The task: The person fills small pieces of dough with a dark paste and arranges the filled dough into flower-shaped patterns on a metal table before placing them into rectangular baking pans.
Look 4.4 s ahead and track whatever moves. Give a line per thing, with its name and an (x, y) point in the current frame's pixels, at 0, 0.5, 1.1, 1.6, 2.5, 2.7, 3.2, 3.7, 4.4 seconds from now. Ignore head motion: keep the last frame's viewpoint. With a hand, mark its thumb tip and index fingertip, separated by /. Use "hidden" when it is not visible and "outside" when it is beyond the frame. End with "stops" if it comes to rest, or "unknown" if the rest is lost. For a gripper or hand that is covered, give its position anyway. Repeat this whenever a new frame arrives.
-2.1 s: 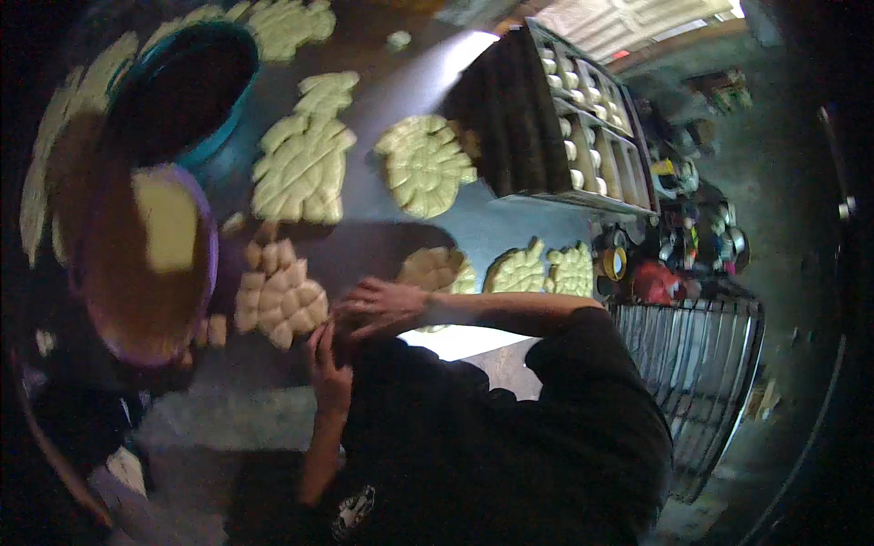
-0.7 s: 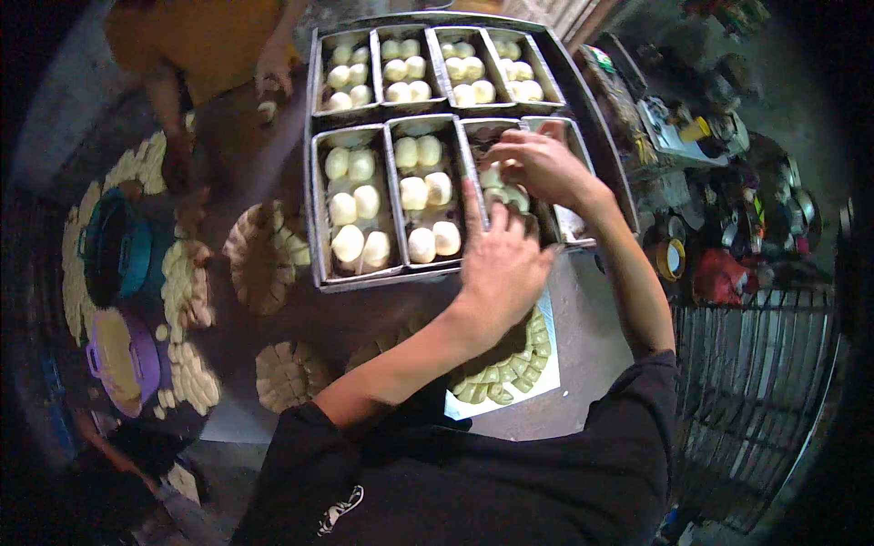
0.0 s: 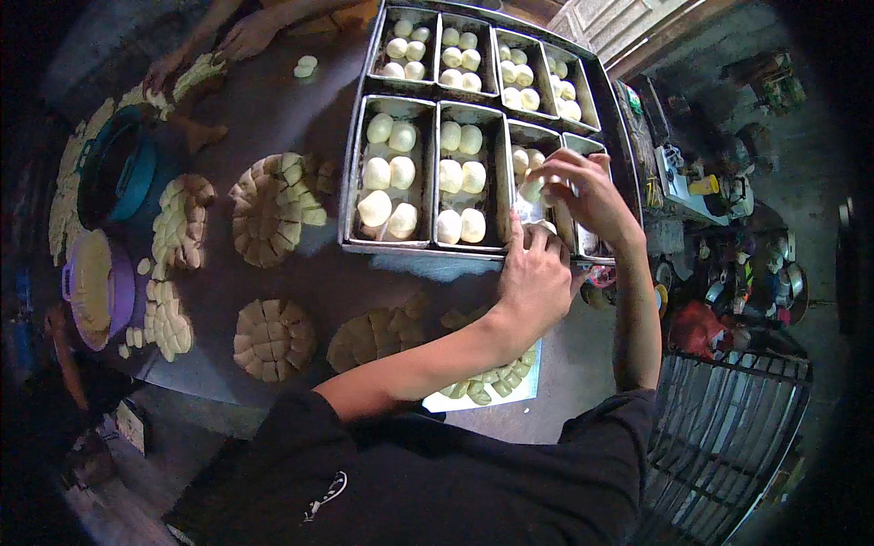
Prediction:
bunch of filled dough balls: (533, 186) (526, 213) hidden hidden hidden hidden hidden hidden hidden
small pale dough piece: hidden hidden (240, 252) (218, 291) (200, 377) (171, 406) (130, 305) (108, 345) (167, 379)
left hand: (588, 277)/(560, 248) (381, 366)/(385, 345) (214, 360)/(209, 346) (200, 355)/(196, 341) (222, 458)/(208, 411) (165, 405)/(165, 377) (145, 367)/(151, 358) (114, 363)/(124, 348) (164, 405)/(151, 370)
right hand: (554, 198)/(539, 184) (523, 294)/(524, 254) (234, 260)/(232, 249) (215, 299)/(214, 286) (210, 397)/(196, 350) (156, 411)/(146, 367) (131, 314)/(122, 312) (96, 341)/(96, 329) (175, 403)/(157, 393)

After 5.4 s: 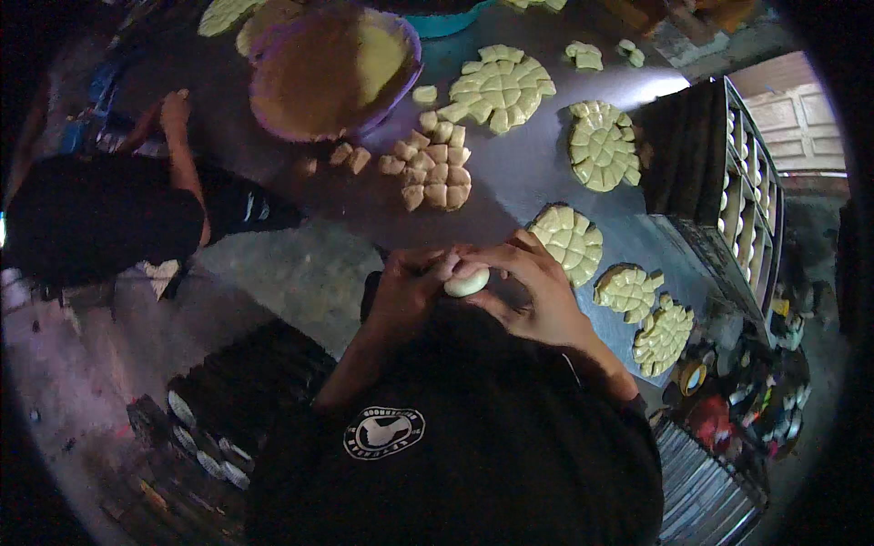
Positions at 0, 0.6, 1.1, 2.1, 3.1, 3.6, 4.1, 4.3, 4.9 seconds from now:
small pale dough piece: (466, 281) (455, 242) (456, 230) stops
small pale dough piece: hidden hidden (579, 237) (510, 252) (316, 150) (458, 197) (515, 278) (535, 303) (459, 278)
left hand: (455, 258)/(467, 254) (407, 212)/(417, 205) (487, 247)/(493, 242) (514, 336)/(518, 293) (306, 191)/(325, 183) (443, 220)/(449, 180) (508, 266)/(511, 252) (529, 281)/(529, 273) (446, 267)/(453, 253)
right hand: (468, 306)/(465, 258) (458, 247)/(464, 231) (574, 240)/(592, 227) (475, 291)/(468, 216) (324, 144)/(322, 133) (476, 232)/(468, 186) (547, 310)/(536, 288) (554, 323)/(546, 311) (463, 307)/(457, 256)

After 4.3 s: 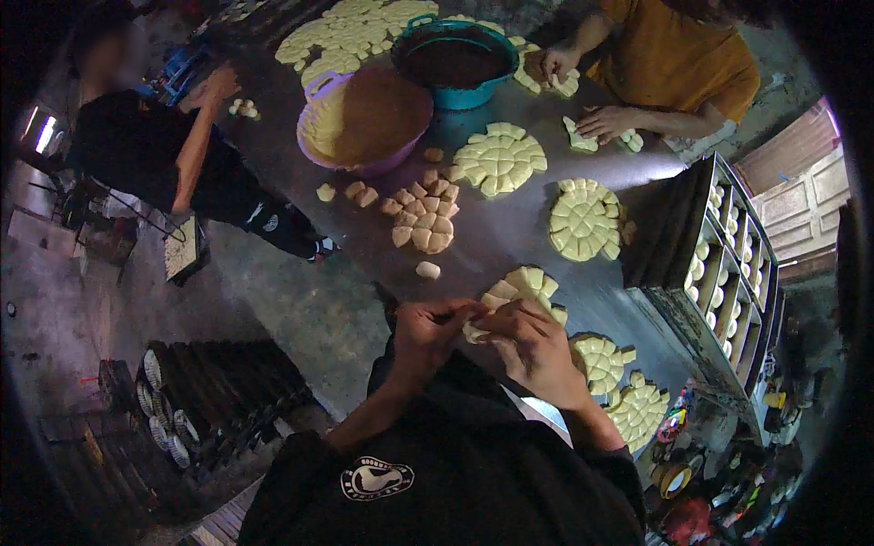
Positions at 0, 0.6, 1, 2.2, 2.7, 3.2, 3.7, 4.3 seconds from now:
small pale dough piece: (477, 329) (419, 300) (413, 271) (438, 279) stops
small pale dough piece: hidden hidden hidden (527, 280) (591, 287) (450, 213) (308, 154) (296, 147)
left hand: (474, 308)/(479, 306) (413, 293)/(424, 286) (409, 271)/(419, 263) (439, 275)/(445, 263) (542, 305)/(542, 272) (502, 309)/(515, 272) (342, 195)/(326, 176) (291, 187)/(309, 183)
right hand: (489, 348)/(480, 331) (411, 316)/(412, 266) (394, 280)/(413, 253) (503, 289)/(522, 277) (583, 297)/(598, 277) (494, 264)/(505, 233) (331, 158)/(334, 133) (322, 141)/(331, 126)

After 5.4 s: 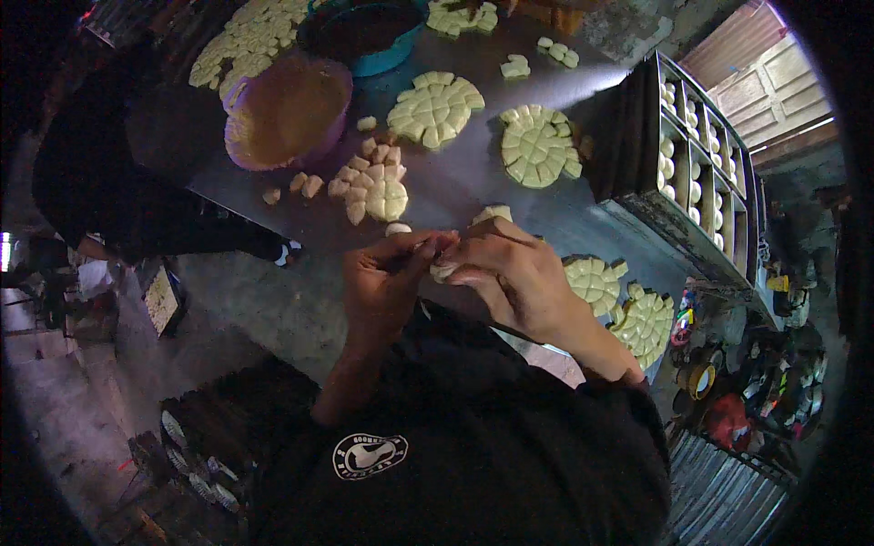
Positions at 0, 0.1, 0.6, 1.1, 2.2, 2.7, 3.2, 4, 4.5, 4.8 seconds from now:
small pale dough piece: (444, 269) (463, 282) (439, 283) (422, 257) (420, 248) stops
small pale dough piece: hidden hidden hidden hidden (495, 268) (545, 255) (430, 121) (346, 47) (294, 83) (381, 114)
left hand: (434, 246)/(441, 233) (449, 259)/(456, 246) (430, 266)/(449, 261) (390, 257)/(397, 251) (489, 279)/(495, 267) (520, 241)/(521, 239) (416, 262)/(423, 188) (316, 129)/(327, 120) (299, 113)/(338, 108) (371, 143)/(392, 129)
right hand: (456, 280)/(447, 259) (470, 283)/(465, 266) (439, 308)/(449, 231) (428, 266)/(437, 250) (612, 242)/(623, 259) (547, 277)/(546, 254) (396, 205)/(409, 135) (345, 47)/(359, 47) (333, 84)/(337, 72) (407, 168)/(402, 116)

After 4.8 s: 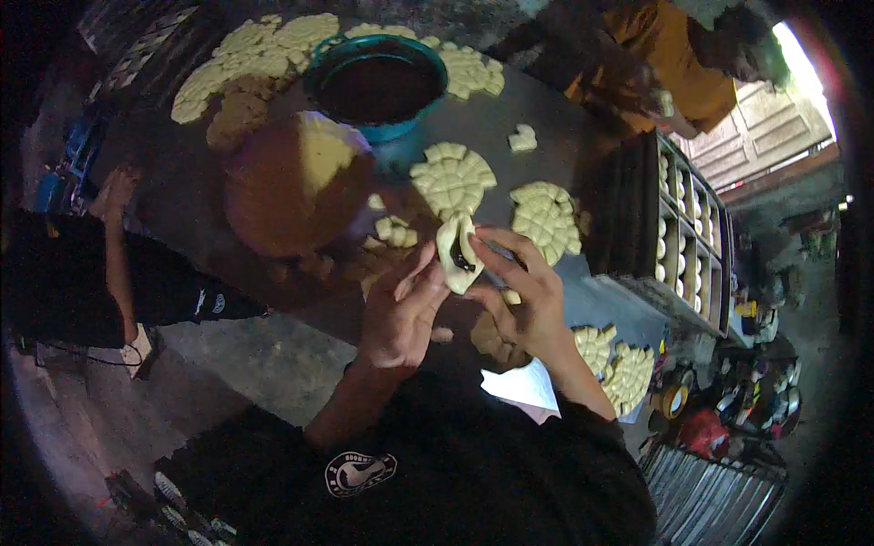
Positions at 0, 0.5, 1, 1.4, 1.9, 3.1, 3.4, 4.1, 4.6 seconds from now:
small pale dough piece: (459, 253) (548, 368) (531, 400) (454, 367) (441, 320) (443, 324) (443, 324) (444, 317) (450, 365)
left hand: (433, 268)/(445, 244) (509, 331)/(517, 323) (504, 391)/(505, 374) (446, 369)/(452, 372) (408, 330)/(406, 322) (453, 402)/(443, 389) (433, 406)/(422, 392) (337, 374)/(329, 359) (340, 363)/(334, 348)
right hand: (466, 294)/(470, 246) (548, 379)/(548, 364) (533, 399)/(540, 371) (448, 391)/(457, 352) (451, 325)/(453, 318) (495, 373)/(492, 358) (472, 369)/(472, 354) (453, 316)/(464, 305) (462, 364)/(510, 318)

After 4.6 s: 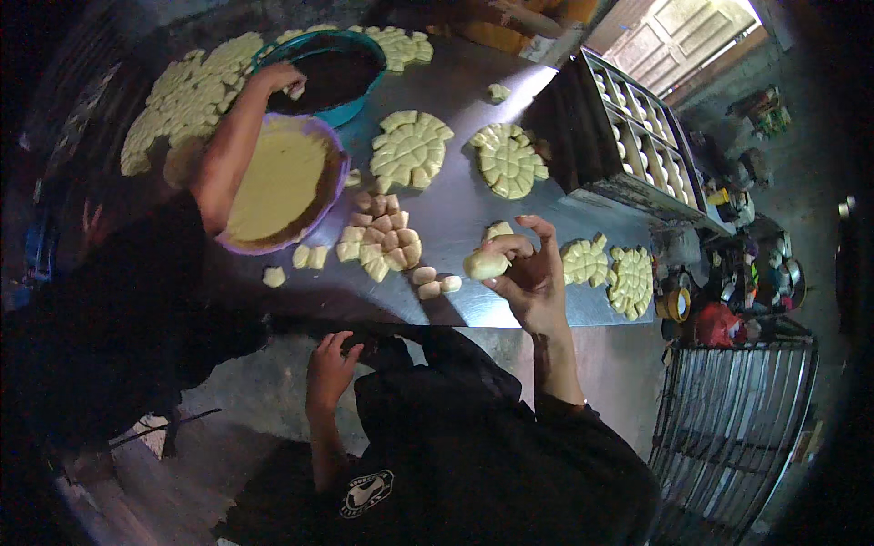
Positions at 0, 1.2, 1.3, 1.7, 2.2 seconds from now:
small pale dough piece: (429, 289) (392, 303) (389, 303) (408, 294) (410, 293)
small pale dough piece: (485, 263) (454, 279) (457, 280) (443, 278) (441, 277)
left hand: (360, 347)/(350, 335) (405, 303)/(393, 298) (403, 300)/(391, 296) (408, 294)/(398, 281) (416, 290)/(401, 273)
right hand: (487, 279)/(515, 222) (448, 288)/(442, 277) (448, 287)/(443, 275) (446, 278)/(446, 267) (452, 285)/(452, 266)

